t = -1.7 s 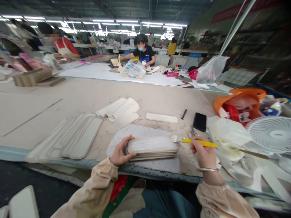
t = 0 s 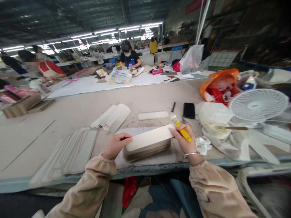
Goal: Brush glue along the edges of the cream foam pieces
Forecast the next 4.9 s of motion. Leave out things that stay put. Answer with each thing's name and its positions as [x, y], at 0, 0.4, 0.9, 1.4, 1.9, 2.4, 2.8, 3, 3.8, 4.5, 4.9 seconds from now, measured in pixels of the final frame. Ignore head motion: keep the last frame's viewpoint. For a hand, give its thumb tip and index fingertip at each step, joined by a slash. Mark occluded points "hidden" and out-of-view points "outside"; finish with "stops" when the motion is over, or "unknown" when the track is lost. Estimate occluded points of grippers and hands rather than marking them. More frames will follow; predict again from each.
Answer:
yellow-handled glue brush: [181, 128] [175, 131] [174, 132] [161, 136] [163, 137] [172, 132] [183, 129] [186, 128] [192, 127] [191, 128] [181, 117]
cream foam strip: [151, 137] [147, 140] [147, 140] [143, 143] [144, 143] [146, 142] [152, 141] [155, 144] [164, 148] [160, 146] [153, 128]
rounded beige backing board: [148, 147] [148, 147] [148, 147] [148, 147] [148, 147] [146, 143] [153, 142] [156, 145] [164, 148] [160, 147] [153, 129]
left hand: [132, 139]/[133, 139] [125, 138]/[126, 140] [127, 147]/[125, 143] [129, 148]/[126, 143] [129, 148]/[126, 143] [129, 147]/[126, 142] [133, 149]/[130, 149] [138, 154]/[134, 152] [153, 164]/[153, 160] [148, 162]/[147, 163] [139, 134]/[138, 133]
right hand: [173, 131]/[179, 130] [167, 133]/[174, 131] [166, 134]/[171, 133] [157, 143]/[157, 141] [158, 145]/[160, 141] [166, 137]/[168, 134] [173, 129]/[181, 130] [177, 128]/[184, 128] [181, 127]/[189, 127] [180, 127]/[188, 128] unknown

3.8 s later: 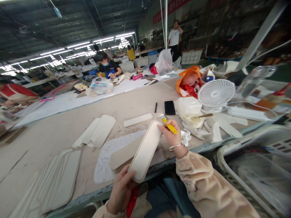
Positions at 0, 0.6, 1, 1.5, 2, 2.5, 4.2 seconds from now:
yellow-handled glue brush: [168, 125] [167, 125] [160, 117] [154, 110] [155, 110] [152, 124] [134, 145]
cream foam strip: [146, 151] [143, 150] [136, 134] [137, 119] stops
rounded beige backing board: [146, 151] [142, 151] [135, 135] [137, 120] stops
left hand: [137, 170]/[139, 166] [133, 170]/[133, 171] [121, 144]/[122, 142] [126, 121]/[123, 123] [125, 122]/[123, 122] [116, 175]/[110, 153] [119, 169]/[110, 151]

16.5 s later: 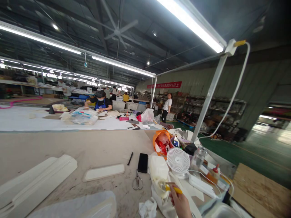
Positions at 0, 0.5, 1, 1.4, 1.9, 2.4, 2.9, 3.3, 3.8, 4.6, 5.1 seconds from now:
yellow-handled glue brush: [171, 188] [174, 188] [173, 187] [171, 188] [172, 189] [172, 205] outside outside outside outside [123, 215]
right hand: [169, 187]/[168, 191] [173, 185]/[171, 189] [172, 186]/[171, 188] [171, 189]/[169, 188] [169, 191]/[169, 188] [171, 200]/[172, 204] [114, 213]/[114, 216] outside outside outside [121, 210]/[124, 211]

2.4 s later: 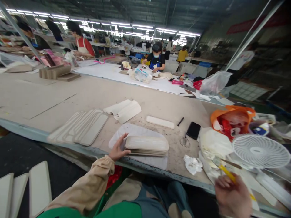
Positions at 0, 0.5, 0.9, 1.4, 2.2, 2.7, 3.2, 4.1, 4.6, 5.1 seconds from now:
yellow-handled glue brush: [232, 177] [166, 147] [154, 145] [140, 143] [142, 145] [176, 152] [155, 146] [177, 151] [146, 152] [173, 155]
right hand: [234, 174]/[231, 177] [173, 148]/[171, 149] [157, 143]/[155, 144] [141, 141]/[140, 142] [144, 143]/[142, 144] [176, 149]/[175, 150] [155, 145]/[153, 144] [177, 150]/[176, 150] [147, 149]/[145, 149] [174, 153]/[172, 153]

